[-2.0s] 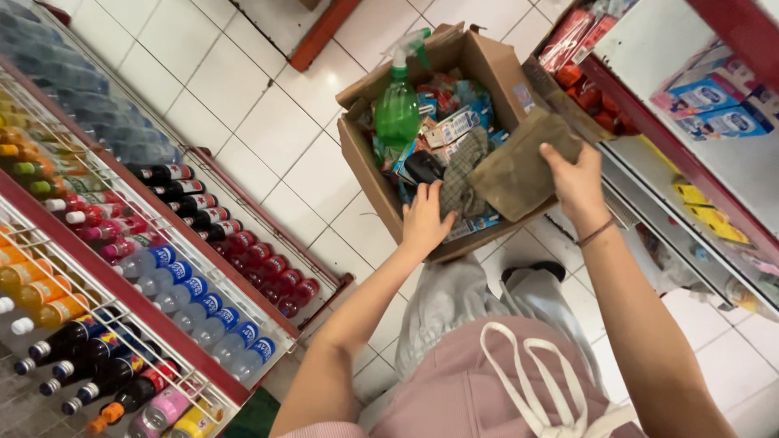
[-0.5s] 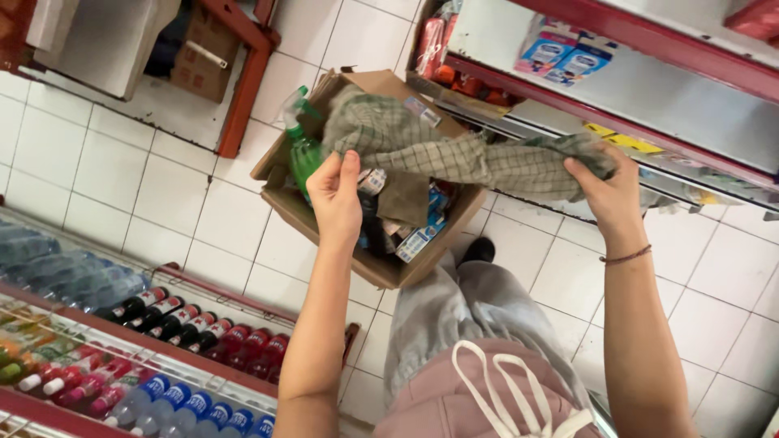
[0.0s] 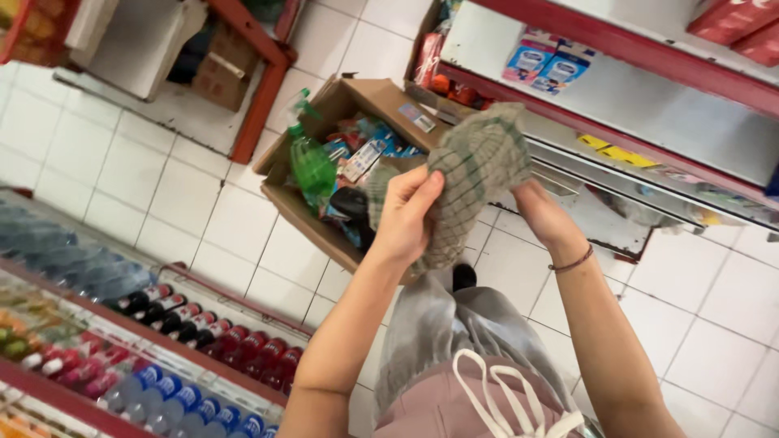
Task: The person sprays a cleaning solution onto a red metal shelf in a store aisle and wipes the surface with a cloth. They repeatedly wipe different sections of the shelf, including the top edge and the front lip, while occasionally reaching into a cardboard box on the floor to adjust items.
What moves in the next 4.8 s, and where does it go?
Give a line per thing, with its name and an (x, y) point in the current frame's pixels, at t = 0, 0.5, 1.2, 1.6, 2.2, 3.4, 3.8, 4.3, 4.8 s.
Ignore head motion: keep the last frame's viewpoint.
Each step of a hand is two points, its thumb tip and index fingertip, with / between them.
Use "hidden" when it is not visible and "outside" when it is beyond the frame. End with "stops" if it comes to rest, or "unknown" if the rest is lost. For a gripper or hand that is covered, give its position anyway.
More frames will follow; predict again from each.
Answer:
green-grey checkered cloth: (469, 170) (507, 216) (527, 262) (497, 269) (432, 237) (334, 226) (343, 223) (340, 187) (335, 169)
left hand: (436, 179)/(449, 180) (501, 277)/(487, 184) (520, 288)/(499, 254) (462, 268)/(462, 259) (253, 244)/(261, 236) (261, 131)/(243, 89) (313, 182)/(334, 192) (306, 171)/(314, 172) (255, 141)/(263, 129)
right hand: (505, 181)/(491, 157) (516, 249)/(507, 204) (563, 269)/(551, 261) (553, 265)/(548, 266) (588, 196)/(580, 196) (348, 217)/(328, 215) (327, 234)/(332, 224) (349, 207)/(358, 189) (396, 178)/(399, 158)

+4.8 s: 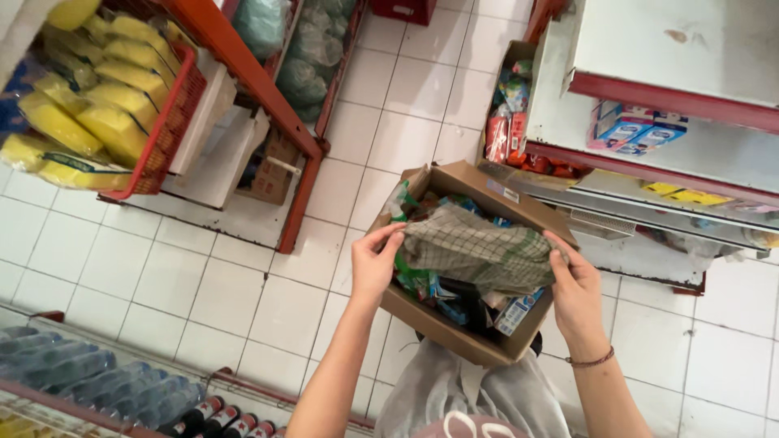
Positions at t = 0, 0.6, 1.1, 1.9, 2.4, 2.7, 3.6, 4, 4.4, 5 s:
green-grey checkered cloth: (477, 249) (490, 231) (507, 229) (637, 251) (756, 327) outside outside outside outside outside
left hand: (402, 235)/(405, 222) (393, 209)/(395, 185) (414, 203)/(409, 208) (624, 280)/(618, 268) outside outside outside outside outside outside
right hand: (551, 250)/(544, 230) (587, 224)/(597, 204) (601, 231)/(610, 229) (646, 324)/(648, 286) (759, 340)/(752, 310) outside outside outside/(771, 282) outside/(766, 246) outside

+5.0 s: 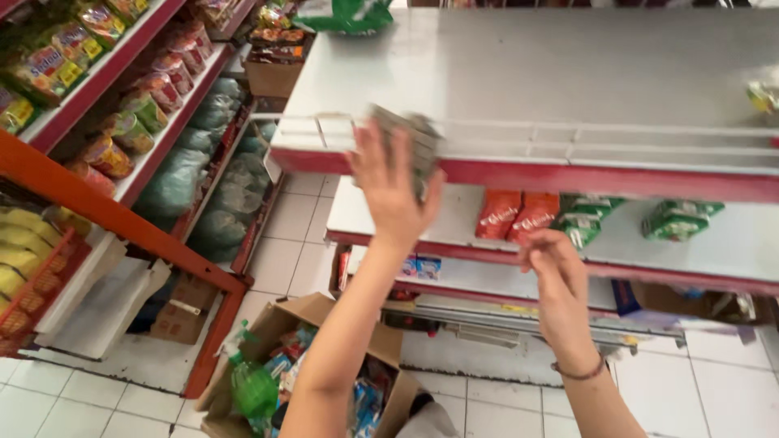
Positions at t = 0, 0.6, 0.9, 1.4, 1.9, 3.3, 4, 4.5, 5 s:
green-grey checkered cloth: (405, 146) (416, 164) (310, 154) (366, 177) (435, 186) outside outside (424, 185) (344, 178)
left hand: (433, 173)/(406, 133) (433, 182)/(446, 159) (328, 173)/(325, 148) (383, 185)/(390, 170) (448, 203)/(461, 187) outside outside (448, 198)/(461, 187) (358, 201)/(365, 172)
right hand: (533, 255)/(529, 243) (491, 196)/(528, 156) (474, 179)/(512, 136) (474, 177)/(513, 137) (499, 187)/(513, 148) outside outside (519, 203)/(513, 185) (478, 215)/(478, 186)

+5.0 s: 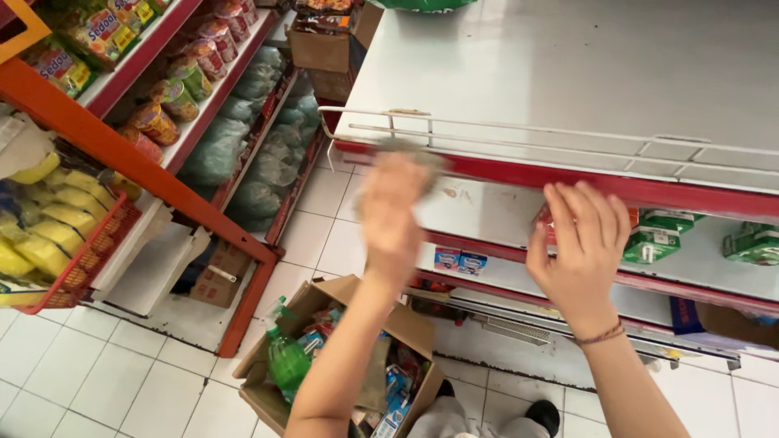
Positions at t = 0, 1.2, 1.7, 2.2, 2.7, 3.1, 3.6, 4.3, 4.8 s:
green-grey checkered cloth: (402, 174) (379, 183) (528, 205) outside outside outside outside outside outside
left hand: (414, 199)/(427, 170) (388, 202)/(397, 165) (553, 221)/(564, 182) outside outside outside outside outside outside
right hand: (544, 224)/(550, 194) (540, 238)/(538, 209) (623, 248)/(616, 242) outside outside outside outside outside outside

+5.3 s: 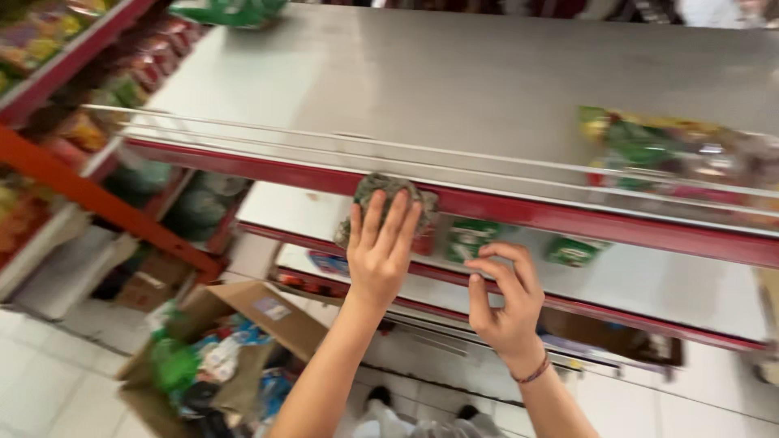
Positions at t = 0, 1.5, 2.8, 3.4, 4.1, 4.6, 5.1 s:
green-grey checkered cloth: (387, 207) (211, 129) (594, 194) outside outside outside outside
left hand: (403, 221)/(416, 199) (211, 141)/(213, 107) (611, 220)/(649, 169) outside outside unknown
right hand: (478, 270)/(475, 264) (276, 165)/(288, 132) (641, 244)/(705, 203) outside outside unknown

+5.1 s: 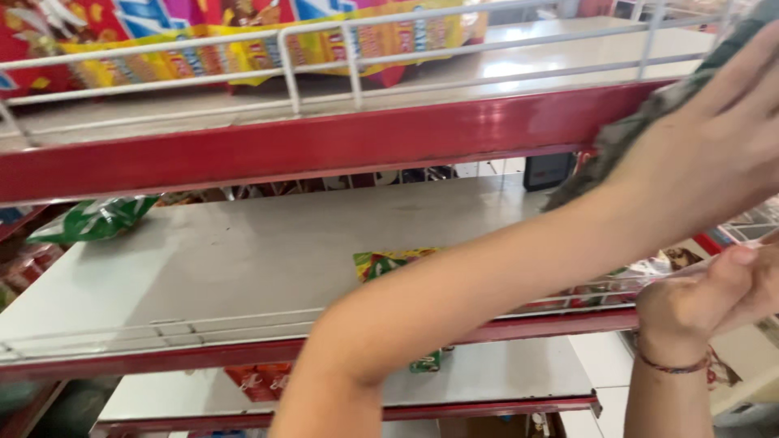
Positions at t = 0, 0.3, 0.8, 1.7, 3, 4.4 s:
green-grey checkered cloth: (521, 121) (478, 124) (154, 115) outside outside (705, 133)
right hand: (734, 242)/(730, 210) (566, 212)/(605, 131) (248, 231)/(252, 141) (6, 213)/outside (69, 211)/(16, 200) outside

